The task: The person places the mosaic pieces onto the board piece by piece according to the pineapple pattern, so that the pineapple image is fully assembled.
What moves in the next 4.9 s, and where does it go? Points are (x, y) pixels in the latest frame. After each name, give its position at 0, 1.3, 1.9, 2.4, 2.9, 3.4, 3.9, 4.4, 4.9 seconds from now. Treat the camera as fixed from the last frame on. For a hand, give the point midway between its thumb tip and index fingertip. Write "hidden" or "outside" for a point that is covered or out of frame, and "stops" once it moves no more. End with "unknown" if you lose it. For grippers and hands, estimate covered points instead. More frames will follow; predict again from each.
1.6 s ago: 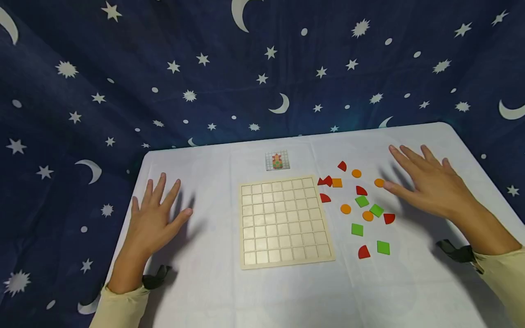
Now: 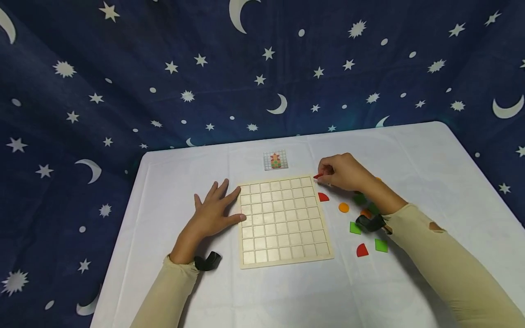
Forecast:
red triangle tile: (318, 176) (277, 198) stops
orange square tile: (335, 182) (335, 182) (335, 182) (335, 182) (335, 183) (335, 181) (303, 190) (280, 203) (278, 205)
right hand: (321, 181) (279, 195) (286, 187) (336, 177) (342, 182) (341, 181) (306, 188) (284, 201) (281, 204)

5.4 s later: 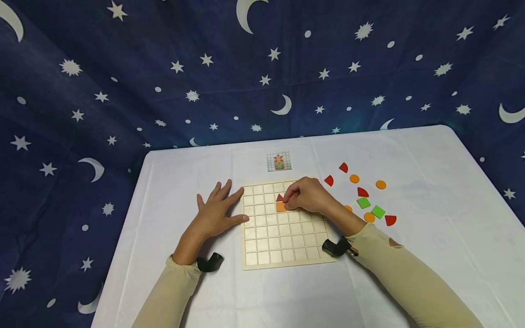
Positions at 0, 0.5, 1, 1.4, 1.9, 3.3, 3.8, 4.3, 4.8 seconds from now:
red quarter-circle tile: (344, 168) (344, 167) (344, 167) (345, 165) (327, 177) (289, 205) stops
right hand: (287, 207) (311, 179) (346, 164) (346, 168) (331, 176) (294, 202) (293, 203) (295, 206) (325, 177)

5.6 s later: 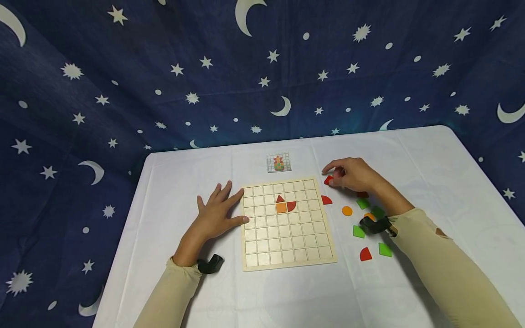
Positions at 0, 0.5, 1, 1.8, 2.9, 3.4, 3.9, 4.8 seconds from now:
red quarter-circle tile: (329, 180) (292, 192) (269, 207) stops
right hand: (330, 181) (294, 193) (271, 208) (273, 209) (326, 175) (359, 178) (373, 180) (383, 186)

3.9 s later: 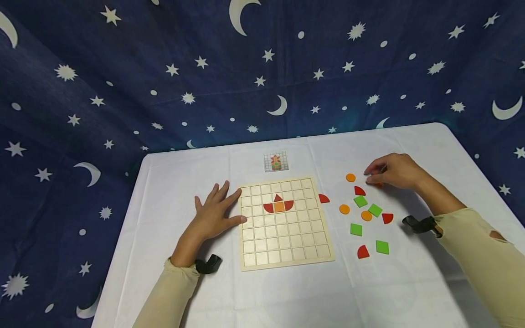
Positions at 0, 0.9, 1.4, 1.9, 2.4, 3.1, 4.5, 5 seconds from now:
orange round tile: (378, 183) (375, 184) (348, 189) (305, 206) (280, 219) stops
red quarter-circle tile: (323, 199) (323, 199) (323, 199) (323, 199) (323, 199) (323, 199) (325, 195) (303, 206)
right hand: (369, 178) (380, 184) (351, 188) (307, 205) (284, 217) (284, 220) (327, 196) (306, 206)

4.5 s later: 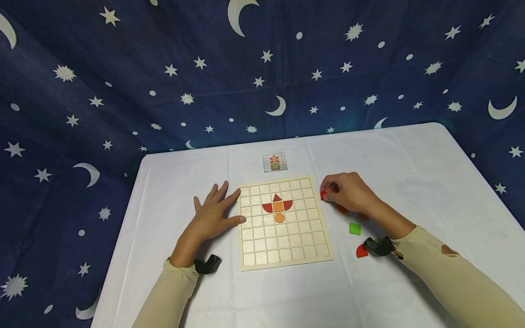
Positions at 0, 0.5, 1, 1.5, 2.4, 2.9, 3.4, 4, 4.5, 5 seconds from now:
red quarter-circle tile: (324, 195) (302, 206) (290, 217) stops
red quarter-circle tile: (358, 191) (358, 191) (358, 191) (358, 191) (358, 191) (357, 191) (356, 188) (306, 197) (275, 213) (269, 219)
right hand: (325, 196) (305, 206) (292, 217) (292, 217) (318, 200) (358, 190) (357, 190) (307, 197) (277, 212) (272, 219)

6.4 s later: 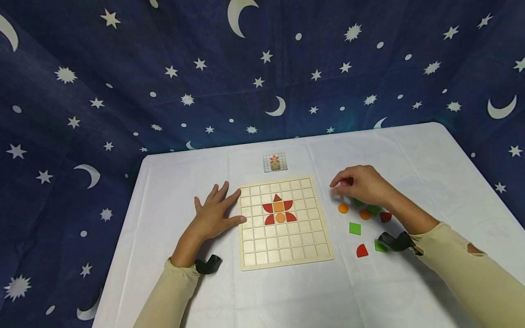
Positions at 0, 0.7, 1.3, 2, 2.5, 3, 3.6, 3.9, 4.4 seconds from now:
green square tile: (358, 202) (359, 201) (352, 187) (297, 219) (282, 230) stops
right hand: (336, 189) (362, 201) (355, 187) (301, 218) (287, 230) (288, 230) (293, 223) (319, 206) (345, 210)

